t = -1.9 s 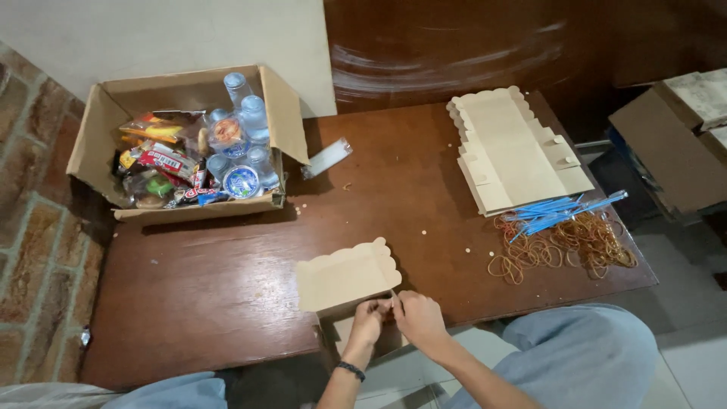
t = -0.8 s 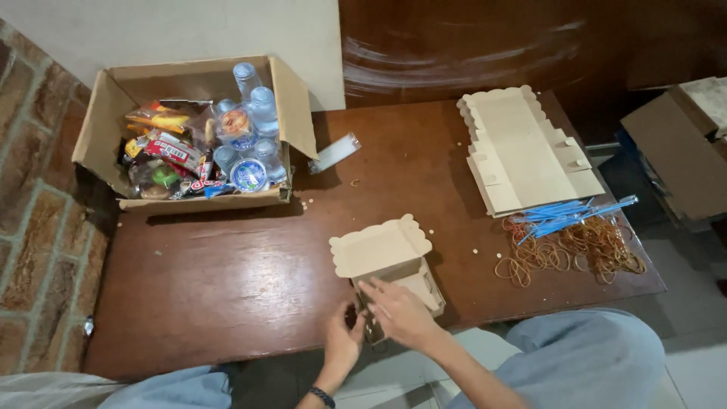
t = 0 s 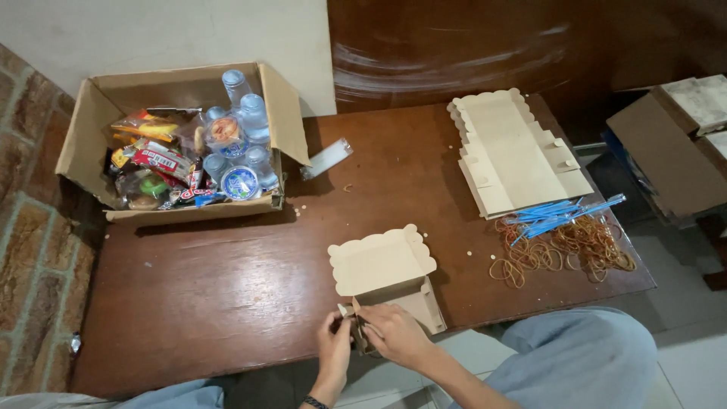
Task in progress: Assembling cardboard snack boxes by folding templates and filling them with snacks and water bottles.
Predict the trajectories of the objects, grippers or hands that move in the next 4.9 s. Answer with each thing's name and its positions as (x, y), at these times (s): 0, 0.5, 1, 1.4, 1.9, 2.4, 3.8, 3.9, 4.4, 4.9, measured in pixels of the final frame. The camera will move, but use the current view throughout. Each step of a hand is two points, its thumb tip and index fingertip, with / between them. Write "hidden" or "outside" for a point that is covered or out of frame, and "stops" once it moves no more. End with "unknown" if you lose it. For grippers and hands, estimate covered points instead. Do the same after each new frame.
folded cardboard snack box with scalloped lid: (386, 286) (385, 287) (387, 288) (388, 288) (388, 290) (392, 292) (381, 298) (376, 300) (365, 290) (368, 296)
left hand: (349, 318)/(354, 319) (345, 311)/(351, 320) (350, 311)/(356, 319) (351, 311)/(359, 319) (352, 316)/(357, 326) (356, 313)/(363, 320) (352, 320)/(347, 332) (342, 320)/(339, 329) (328, 292)/(323, 292) (323, 288)/(318, 268)
right hand: (367, 328)/(358, 313) (366, 329)/(358, 312) (365, 333)/(357, 313) (366, 331)/(358, 305) (363, 333)/(354, 315) (370, 313)/(366, 311) (372, 317)/(369, 319) (383, 305)/(380, 304) (402, 274)/(406, 259) (412, 268)/(412, 248)

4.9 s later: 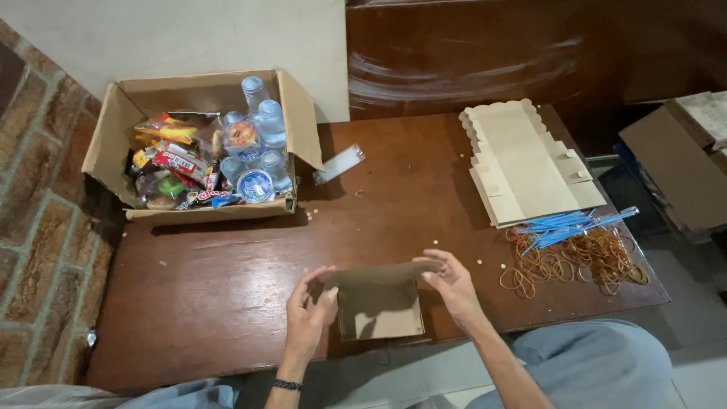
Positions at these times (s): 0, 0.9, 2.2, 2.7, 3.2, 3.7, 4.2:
folded cardboard snack box with scalloped lid: (378, 300) (381, 308) (379, 311) (388, 304) (410, 296) (421, 289) (421, 290)
left hand: (335, 290)/(330, 270) (338, 295)/(344, 284) (328, 300)/(338, 289) (339, 300)/(344, 296) (366, 320)/(371, 305) (374, 317)/(378, 309) (381, 319)/(386, 310)
right hand: (423, 273)/(423, 253) (421, 281)/(417, 277) (424, 288)/(423, 286) (431, 279)/(453, 261) (380, 319)/(380, 308) (388, 312)/(388, 304) (392, 315)/(383, 309)

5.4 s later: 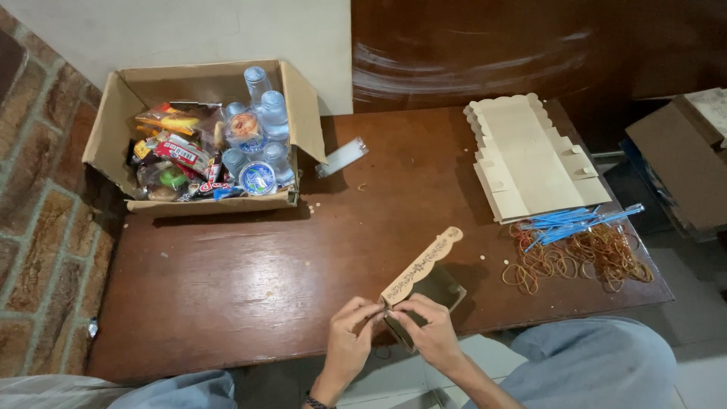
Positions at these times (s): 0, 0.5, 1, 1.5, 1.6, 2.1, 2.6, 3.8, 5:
folded cardboard snack box with scalloped lid: (423, 287) (419, 289) (426, 291) (399, 299) (398, 304) (386, 321) (388, 316) (352, 307) (343, 302)
left hand: (379, 315)/(388, 307) (374, 316)/(384, 307) (389, 318)/(389, 307) (360, 307)/(352, 288) (352, 305)/(345, 283) (327, 295)/(322, 274) (357, 316)/(343, 308) (378, 322)/(378, 323) (380, 321)/(384, 314)
right hand: (392, 313)/(392, 313) (394, 314)/(386, 309) (395, 309)/(387, 304) (414, 298)/(430, 272) (428, 292)/(449, 260) (425, 297)/(411, 281) (420, 303)/(422, 280) (402, 312)/(394, 303) (392, 320)/(389, 315)

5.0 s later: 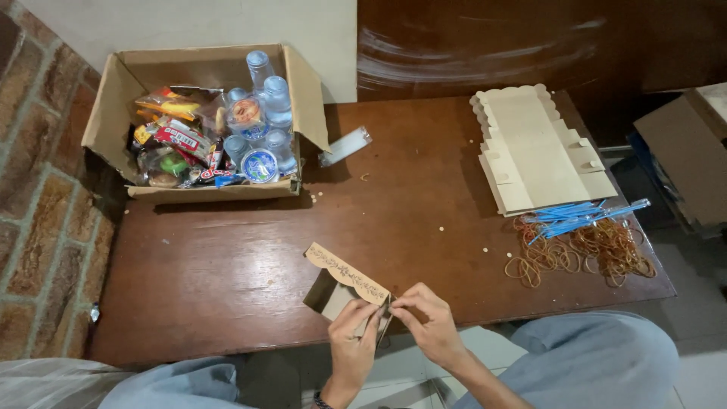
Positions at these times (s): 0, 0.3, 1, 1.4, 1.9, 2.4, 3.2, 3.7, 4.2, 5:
folded cardboard snack box with scalloped lid: (345, 292) (345, 293) (344, 290) (345, 289) (348, 288) (350, 291) (360, 289) (372, 256) (372, 250) (375, 250)
left hand: (382, 311)/(386, 305) (380, 313)/(387, 299) (382, 309)/(387, 313) (384, 312)/(388, 311) (388, 319)/(393, 304) (394, 329)/(393, 299) (412, 340)/(407, 294) (396, 339)/(399, 309) (387, 343)/(393, 299) (360, 300)/(331, 277)
right hand: (394, 311)/(391, 306) (393, 307)/(390, 304) (395, 305)/(393, 303) (394, 306)/(391, 304) (397, 306)/(394, 302) (393, 306)/(398, 299) (410, 295)/(413, 269) (427, 236)/(428, 212) (407, 244)/(417, 219) (407, 294)/(410, 258)

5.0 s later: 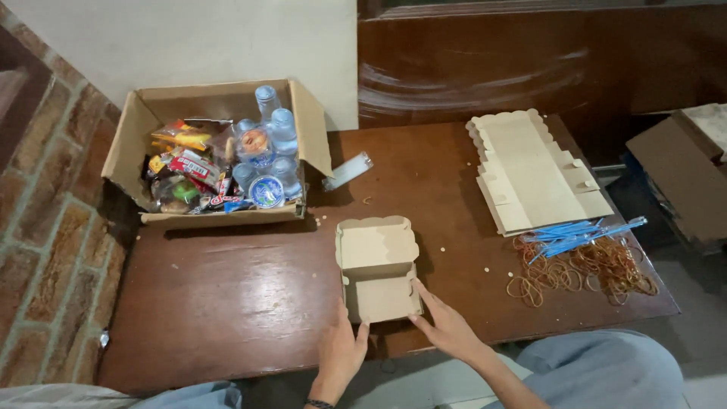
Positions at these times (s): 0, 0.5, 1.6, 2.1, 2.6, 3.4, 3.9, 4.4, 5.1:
round pastry in clear wrapper: (174, 207) (174, 207) (174, 207) (174, 207) hidden hidden (176, 207) (268, 267) (409, 284)
left hand: (364, 321)/(336, 299) (365, 322)/(341, 304) (229, 204)/(223, 198) (225, 181)/(213, 176) (214, 184)/(196, 179) (199, 209)/(184, 206) (195, 212)/(189, 209) (248, 301)/(248, 277) (355, 349)/(366, 321)
right hand: (410, 315)/(413, 279) (415, 313)/(422, 284) (444, 298)/(451, 284) (443, 300)/(450, 286) (444, 299)/(450, 286) (445, 300)/(452, 286) (445, 300)/(451, 286) (460, 291)/(459, 283) (410, 296)/(417, 295)

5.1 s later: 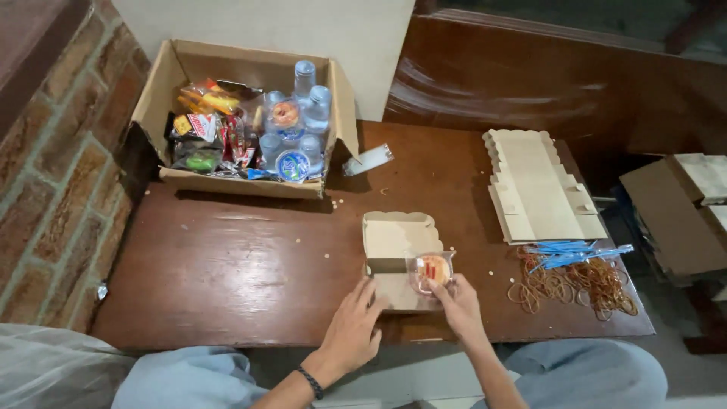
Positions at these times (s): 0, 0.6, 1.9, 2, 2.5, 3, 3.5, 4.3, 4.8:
round pastry in clear wrapper: (431, 273) (385, 287) stops
red and white snack packet: (233, 134) (233, 134) (233, 134) (233, 134) (233, 134) (233, 134) (232, 130) (350, 284) (408, 317)
left hand: (374, 329)/(388, 302) (383, 352)/(372, 293) (374, 340)/(377, 292) (376, 334)/(376, 287) (312, 228)/(301, 206) (258, 162)/(244, 148) (258, 154)/(242, 132) (350, 299)/(351, 282) (387, 332)/(398, 313)
right hand: (430, 284)/(435, 285) (397, 283)/(399, 296) (392, 268)/(392, 257) (391, 251)/(392, 236) (466, 301)/(467, 293) (452, 305)/(455, 295) (446, 309)/(450, 295) (461, 299)/(458, 293) (410, 311)/(403, 306)

